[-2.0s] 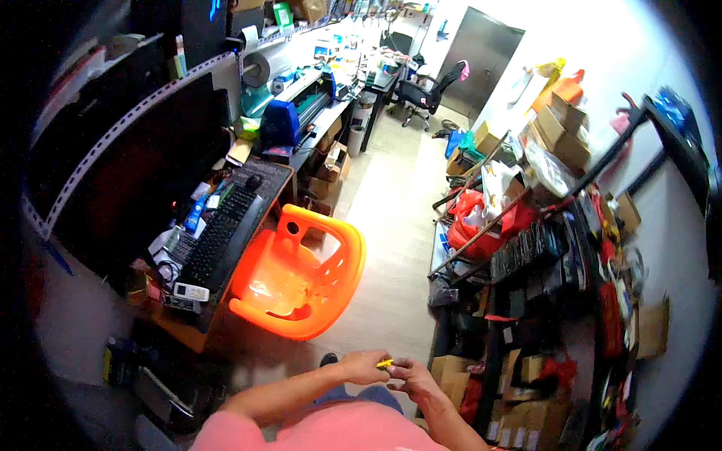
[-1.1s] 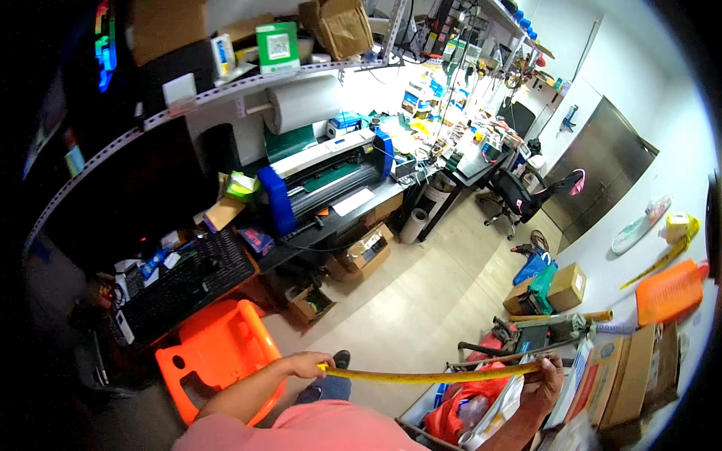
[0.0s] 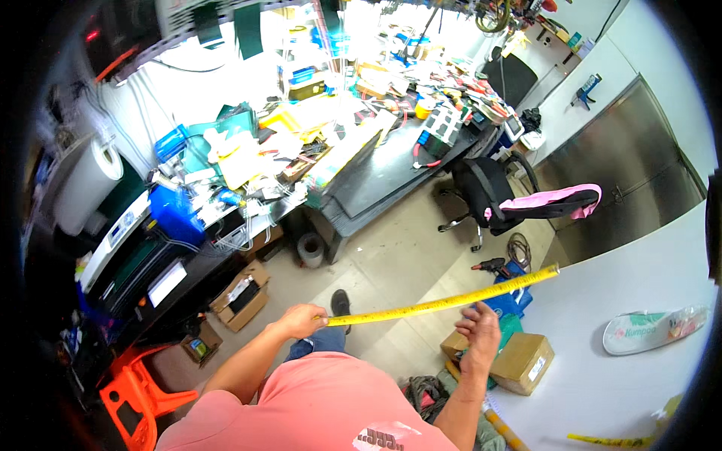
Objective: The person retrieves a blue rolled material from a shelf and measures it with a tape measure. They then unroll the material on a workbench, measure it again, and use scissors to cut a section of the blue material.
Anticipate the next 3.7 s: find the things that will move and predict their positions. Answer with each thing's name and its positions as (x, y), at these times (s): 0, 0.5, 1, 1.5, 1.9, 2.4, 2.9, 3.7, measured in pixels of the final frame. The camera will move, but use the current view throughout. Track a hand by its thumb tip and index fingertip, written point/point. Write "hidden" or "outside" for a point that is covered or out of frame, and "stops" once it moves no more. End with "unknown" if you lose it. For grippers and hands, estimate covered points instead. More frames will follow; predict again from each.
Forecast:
yellow tape measure: (429, 307) (488, 229) (484, 168) (490, 115) (454, 78) (375, 41) (363, 41) hidden
blue plastic roll: hidden hidden hidden outside outside outside outside (590, 10)
left hand: (326, 323)/(325, 323) (400, 237)/(395, 238) (432, 212)/(426, 216) (436, 146)/(432, 155) (435, 132)/(432, 140) stops
right hand: (488, 314)/(478, 303) (507, 215)/(495, 218) (494, 157)/(490, 163) (488, 110)/(487, 116) (504, 70)/(499, 64) outside outside (568, 9)/(567, 1)

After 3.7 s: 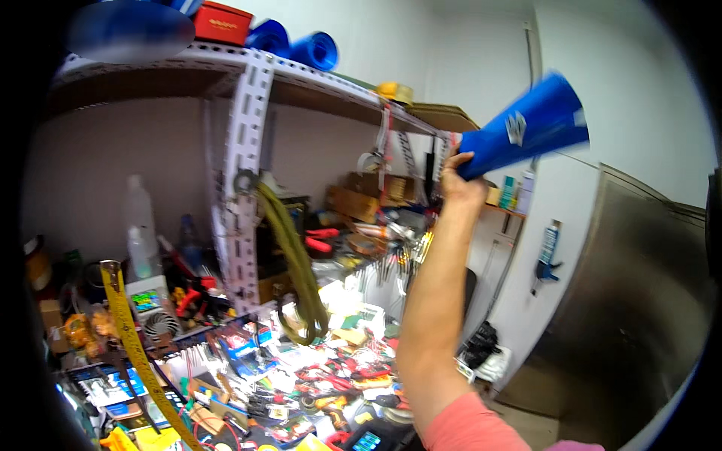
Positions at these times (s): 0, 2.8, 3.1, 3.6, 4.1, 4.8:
yellow tape measure: hidden hidden (181, 372) (183, 389) (296, 401) outside
blue plastic roll: (523, 127) (459, 80) (396, 54) (426, 127) (377, 381) (343, 424)
right hand: (485, 158)/(478, 141) (491, 120)/(486, 124) (426, 61)/(433, 72) (505, 137)/(498, 132) (413, 339)/(418, 331) (393, 372)/(380, 347)

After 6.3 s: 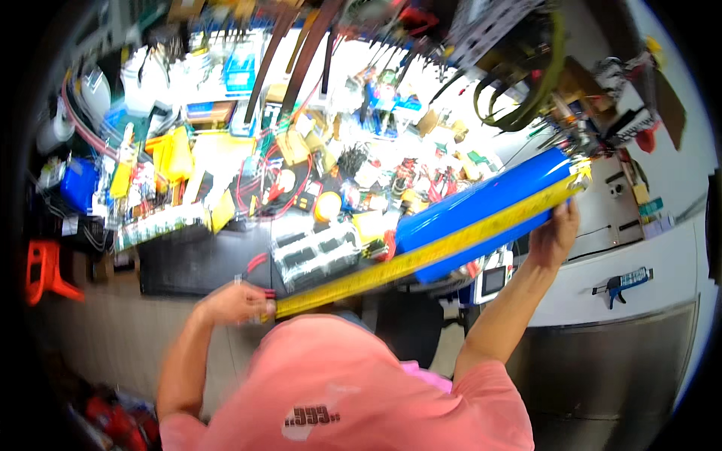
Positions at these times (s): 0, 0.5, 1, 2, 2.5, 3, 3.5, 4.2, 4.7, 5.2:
yellow tape measure: (400, 266) (379, 141) (307, 65) (350, 74) (352, 74) (329, 71) (338, 63) (368, 61) (351, 57) (225, 57)
left hand: (271, 310)/(263, 320) (274, 289)/(275, 302) (308, 265)/(308, 275) (308, 270)/(308, 276) (305, 278)/(308, 271) (310, 270)/(312, 271) (309, 259)/(310, 263) (309, 256)/(311, 261) (295, 257)/(299, 264) (274, 275)/(282, 283)

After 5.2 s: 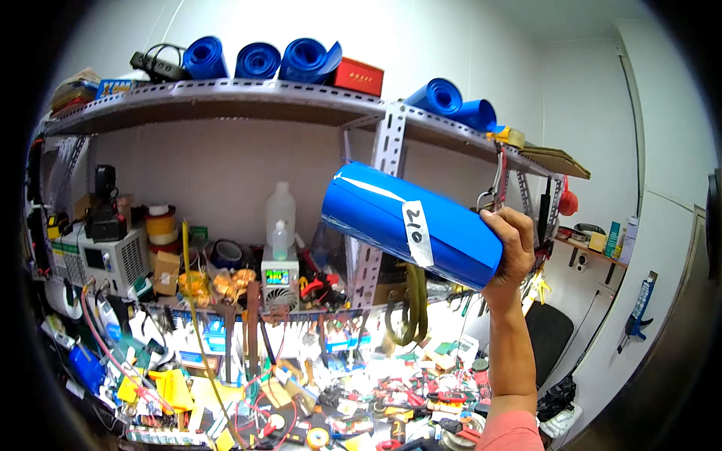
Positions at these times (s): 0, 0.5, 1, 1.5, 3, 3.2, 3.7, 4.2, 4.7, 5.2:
yellow tape measure: (197, 333) (167, 389) (167, 346) (181, 350) (363, 417) (370, 423) (372, 419) (326, 359) (255, 340) (269, 335)
blue roll labeled 210: (412, 225) (342, 392) (446, 89) (431, 72) (381, 350) (400, 351) (407, 343) (464, 191) (406, 71) (385, 70)
right hand: (474, 235)/(487, 212) (409, 376)/(406, 357) (510, 109)/(513, 90) (482, 79)/(484, 66) (411, 298)/(399, 289) (430, 290)/(417, 286) (440, 282)/(427, 281) (534, 185)/(521, 173) (432, 63)/(432, 53) (308, 73)/(333, 44)

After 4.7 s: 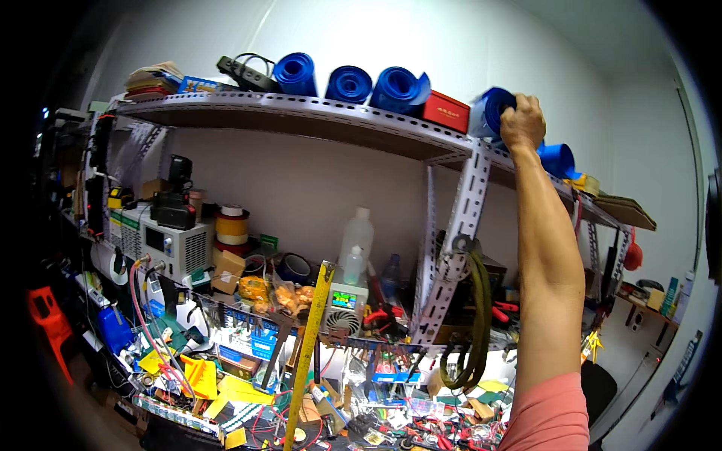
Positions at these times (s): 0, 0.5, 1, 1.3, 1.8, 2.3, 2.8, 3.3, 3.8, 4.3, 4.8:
yellow tape measure: (305, 355) (320, 354) (314, 352) (326, 355) (352, 358) (370, 359) (347, 356) (310, 353) (329, 344) (342, 347) (315, 346)
blue plastic roll: (349, 86) (349, 86) (349, 86) (349, 86) (349, 86) (349, 86) (349, 86) (349, 86) (367, 52) (386, 43) (346, 84)
long blue plastic roll: (398, 91) (398, 91) (395, 89) (398, 85) (413, 70) (444, 33) (391, 73) (363, 84) stops
blue roll labeled 210: (492, 113) (476, 112) stops
right hand: (515, 106)/(515, 96) (401, 106)/(423, 79) (374, 96)/(417, 90) (385, 91)/(415, 92) (422, 51)/(448, 56) (518, 12)/(526, 25) (409, 62)/(439, 63) (340, 79)/(365, 40) (368, 52)/(402, 42) (415, 28)/(453, 24) (350, 88)/(381, 62)

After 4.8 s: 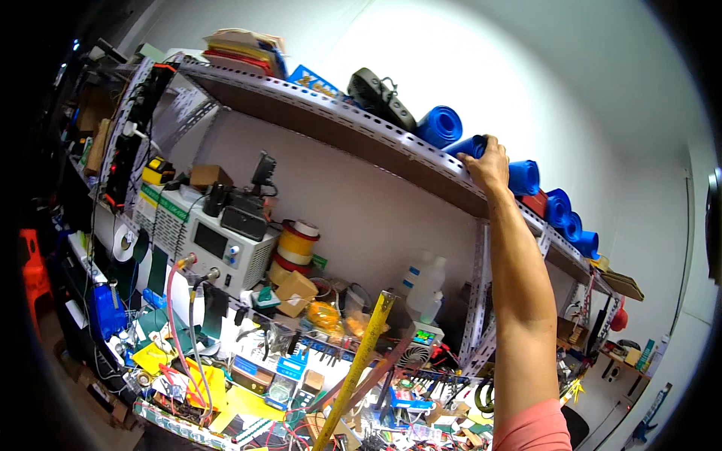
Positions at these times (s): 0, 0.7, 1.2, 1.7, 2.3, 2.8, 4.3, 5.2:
yellow tape measure: (354, 372) (368, 372) (367, 376) (297, 371) outside hidden outside outside
blue roll labeled 230: (439, 127) (444, 124) (522, 142) (482, 337) outside outside outside outside
blue plastic roll: (467, 149) (473, 155) (479, 161) (479, 161) hidden hidden hidden hidden
right hand: (465, 151)/(492, 135) (444, 118)/(460, 125) (572, 166)/(563, 161) (521, 378)/(530, 338) outside outside outside outside

